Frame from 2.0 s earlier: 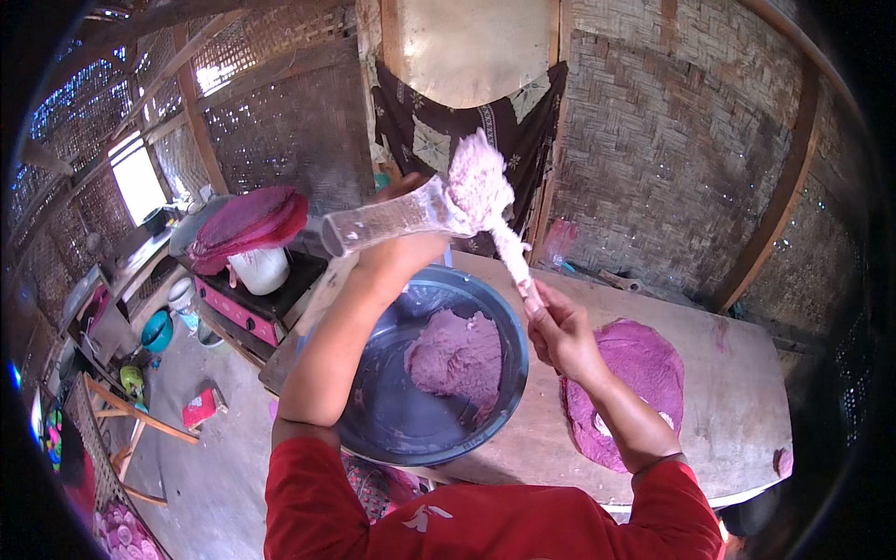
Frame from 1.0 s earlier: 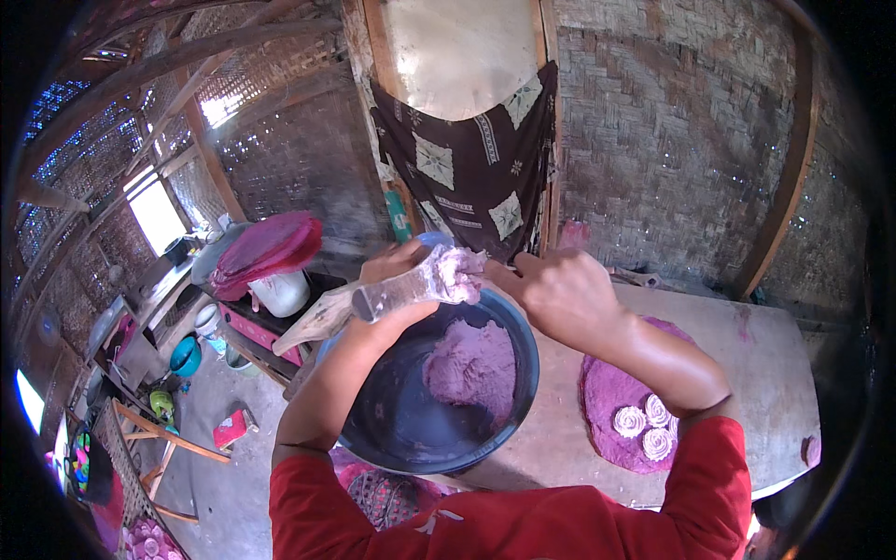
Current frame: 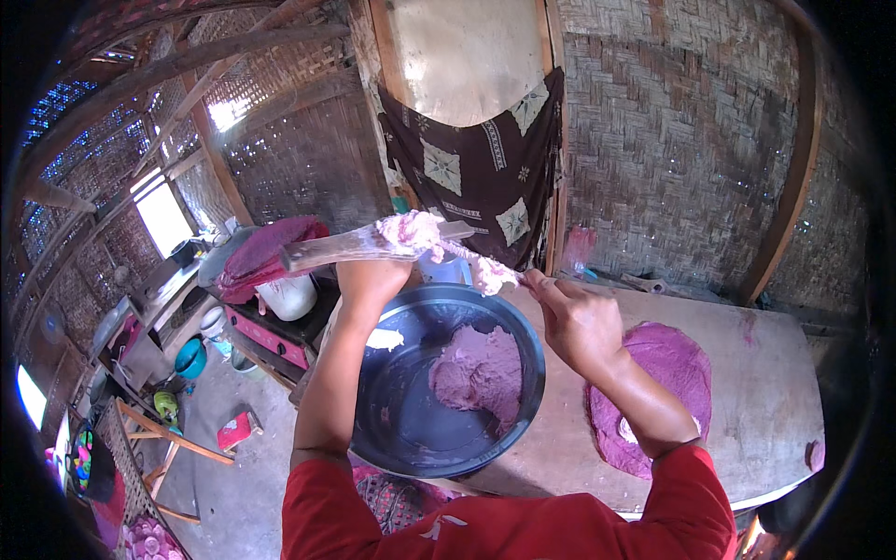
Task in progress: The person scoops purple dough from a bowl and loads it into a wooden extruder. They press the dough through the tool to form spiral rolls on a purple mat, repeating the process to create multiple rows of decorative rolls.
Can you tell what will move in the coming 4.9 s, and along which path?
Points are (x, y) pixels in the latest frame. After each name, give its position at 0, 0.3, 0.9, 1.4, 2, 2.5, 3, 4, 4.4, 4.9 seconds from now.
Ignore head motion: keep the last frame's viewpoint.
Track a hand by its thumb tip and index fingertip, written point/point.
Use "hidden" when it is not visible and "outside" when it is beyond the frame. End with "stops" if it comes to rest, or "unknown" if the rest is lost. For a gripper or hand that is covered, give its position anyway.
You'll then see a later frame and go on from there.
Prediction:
wooden extruder base with orange barrel: (389, 242) (436, 279) (420, 286) (397, 248) (273, 249) (526, 403) (652, 440) (710, 373) (717, 369) (720, 364)
wooden extruder plunger with white piston: (336, 329) (336, 329) (336, 329) (336, 329) (435, 368) (719, 354) (737, 388) (733, 334) (739, 331) (744, 322)
wooden-handled dough spatula: (493, 272) (491, 279) (492, 300) (469, 295) (534, 342) stops
left hand: (413, 244)/(404, 227) (445, 285)/(446, 265) (427, 289)/(424, 269) (418, 252)/(404, 245) (300, 257)/(311, 254) (545, 401)/(536, 379) (681, 452)/(682, 420) (669, 307)/(687, 301) (665, 305)/(683, 302) (665, 298)/(685, 297)
right hand: (554, 302)/(531, 276) (533, 291)/(505, 273) (549, 312)/(522, 291) (496, 316)/(487, 301) (506, 318)/(425, 350) (680, 372)/(660, 317) (701, 460)/(698, 380) (753, 366)/(729, 396) (752, 373)/(743, 394) (759, 371)/(749, 393)

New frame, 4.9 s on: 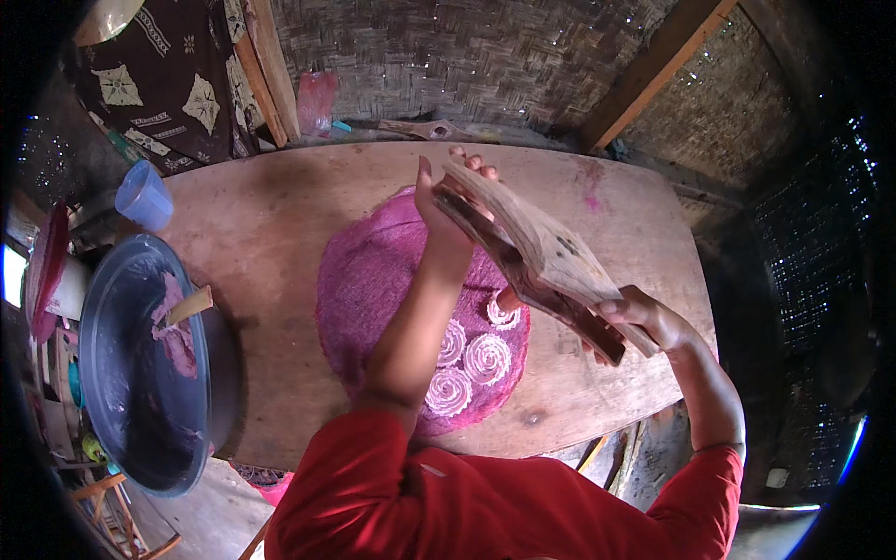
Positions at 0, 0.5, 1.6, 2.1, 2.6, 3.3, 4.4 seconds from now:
wooden extruder base with orange barrel: (525, 280) (511, 279) (485, 267) (477, 266) (476, 275) (457, 285) (494, 242)
wooden extruder plunger with white piston: (552, 255) (536, 254) (509, 233) (490, 238) (484, 245) (470, 253) (503, 218)
left hand: (417, 160)/(452, 158) (412, 164)/(437, 164) (357, 137)/(413, 142) (365, 167)/(389, 166) (354, 165)/(379, 164) (350, 181)/(349, 187) (392, 154)/(415, 157)
right hand: (604, 304)/(586, 328) (591, 291)/(568, 319) (568, 255)/(525, 286) (530, 241)/(530, 294) (533, 255)/(546, 314) (490, 260)/(455, 285) (546, 214)/(551, 271)

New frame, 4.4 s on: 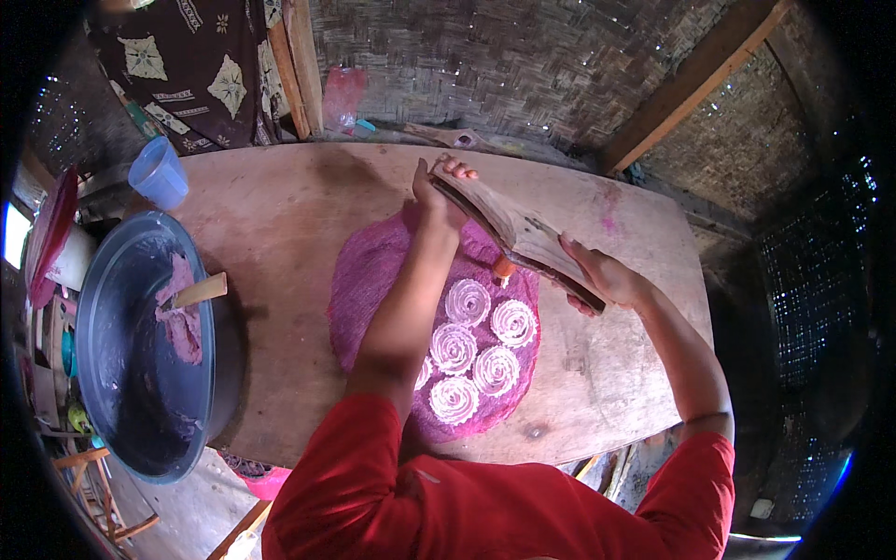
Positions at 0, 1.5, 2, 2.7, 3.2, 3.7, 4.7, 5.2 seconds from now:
wooden extruder base with orange barrel: (512, 256) (550, 235) (547, 224) (544, 285) (451, 450) (281, 444) (34, 302) (54, 244)
wooden extruder plunger with white piston: (525, 234) (580, 211) (581, 207) (607, 280) (442, 450) (187, 416) hidden hidden
wooden-handled dough spatula: (193, 294) (193, 294) (193, 294) (193, 294) (193, 294) (193, 294) (184, 295) (30, 235)
left hand: (418, 159)/(441, 165) (514, 193)/(520, 221) (492, 228)/(485, 224) (513, 294)/(513, 249) (468, 470)/(471, 438) (257, 468)/(260, 456) unknown
right hand: (567, 234)/(566, 290) (612, 232)/(601, 277) (602, 230)/(584, 268) (625, 298)/(592, 336) (465, 380)/(475, 398) unknown

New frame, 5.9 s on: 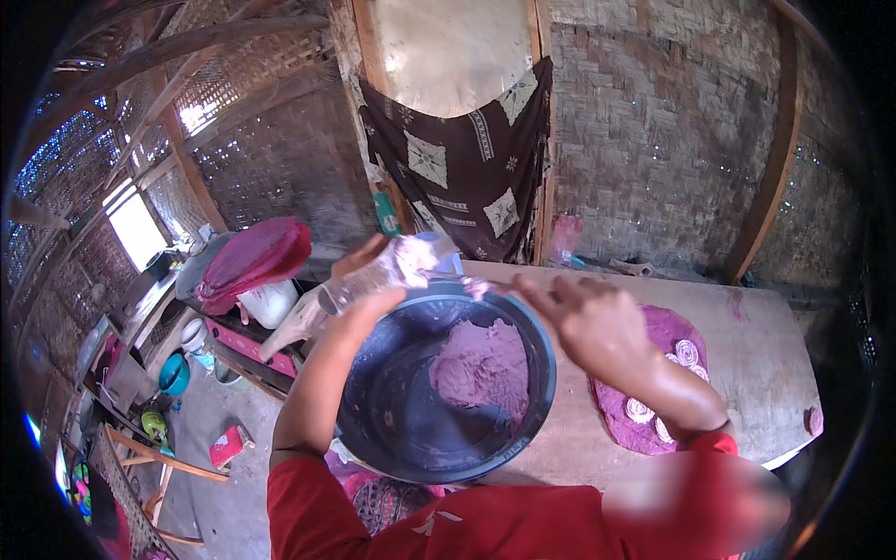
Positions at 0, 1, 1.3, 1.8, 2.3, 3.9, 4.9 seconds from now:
wooden extruder base with orange barrel: (399, 267) (395, 244) (426, 273) (385, 235) (358, 224) (343, 189) (357, 260)
wooden extruder plunger with white piston: (304, 318) (304, 318) (304, 318) (304, 318) (304, 318) (304, 318) (504, 397)
wooden-handled dough spatula: (483, 287) (486, 278) (471, 275) (434, 275) (456, 286) (450, 294) (521, 319)
left hand: (411, 264)/(403, 249) (399, 239)/(386, 225) (423, 261)/(413, 247) (409, 237)/(397, 224) (358, 216)/(346, 202) (351, 204)/(348, 220) (373, 274)/(381, 272)
right hand: (550, 304)/(515, 272) (529, 306)/(513, 282) (525, 301)/(488, 270) (491, 322)/(474, 285) (502, 338)/(487, 314) (531, 294)/(493, 277) (518, 336)/(444, 400)

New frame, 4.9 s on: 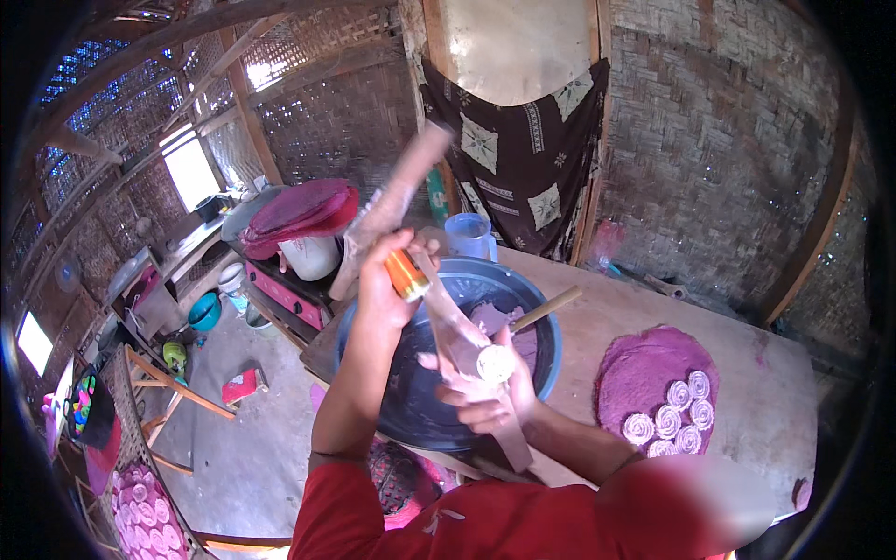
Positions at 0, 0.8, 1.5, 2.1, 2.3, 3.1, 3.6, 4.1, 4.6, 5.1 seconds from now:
wooden extruder base with orange barrel: (385, 221) (629, 388) (663, 450) (685, 361) (663, 373) (672, 367) (663, 374) (656, 377) (676, 346) (676, 345)
wooden extruder plunger with white piston: (473, 361) (783, 354) (740, 402) (728, 325) (692, 340) (703, 331) (690, 342) (677, 351) (703, 317) (700, 317)
left hand: (397, 236)/(405, 235) (649, 406)/(648, 387) (676, 466)/(677, 448) (643, 269)/(665, 269) (604, 302)/(625, 299) (601, 288)/(625, 288) (598, 296)/(610, 299) (587, 300)/(603, 303) (612, 268)/(636, 276) (607, 282)/(629, 281)
right hand: (522, 321)/(436, 363) (746, 365)/(711, 352) (718, 435)/(699, 414) (734, 342)/(698, 374) (701, 352)/(680, 374) (713, 346)/(703, 388) (702, 352)/(682, 387) (659, 382)/(646, 393) (713, 335)/(690, 360) (707, 331)/(702, 367)

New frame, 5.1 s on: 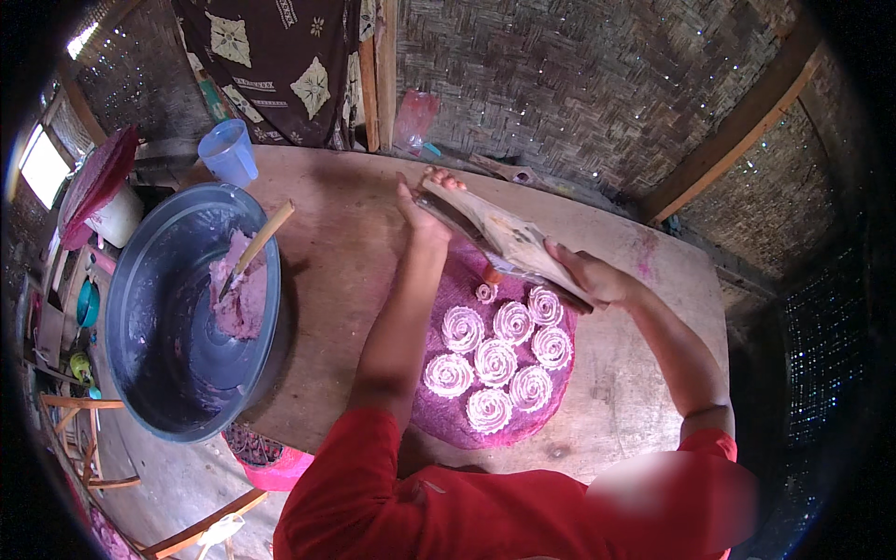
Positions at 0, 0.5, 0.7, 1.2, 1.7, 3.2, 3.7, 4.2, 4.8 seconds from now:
wooden extruder base with orange barrel: (501, 263) (509, 273) (498, 263) (485, 286) (480, 289) (92, 318) (60, 238) (115, 254) (86, 241)
wooden extruder plunger with white piston: (515, 239) (523, 249) (510, 236) (500, 260) (493, 257) hidden (54, 360) stops
wooden-handled dough spatula: (258, 246) (258, 246) (258, 246) (258, 246) (258, 246) (258, 246) (252, 266) (246, 290) (238, 324)
left hand: (396, 179)/(425, 174) (400, 176)/(424, 175) (398, 169)/(420, 172) (388, 187)/(400, 196) (359, 158)/(373, 174) (122, 328)/(125, 310) (79, 239)/(73, 222) (134, 252)/(121, 234) (92, 243)/(77, 225)
right hand: (548, 249)/(547, 295) (553, 250)/(565, 307) (544, 244)/(556, 295) (529, 253)/(488, 282) (480, 298)/(480, 271) (295, 17)/(301, 22) (276, 258)/(279, 246) (239, 299)/(241, 286) (259, 325)/(260, 317)

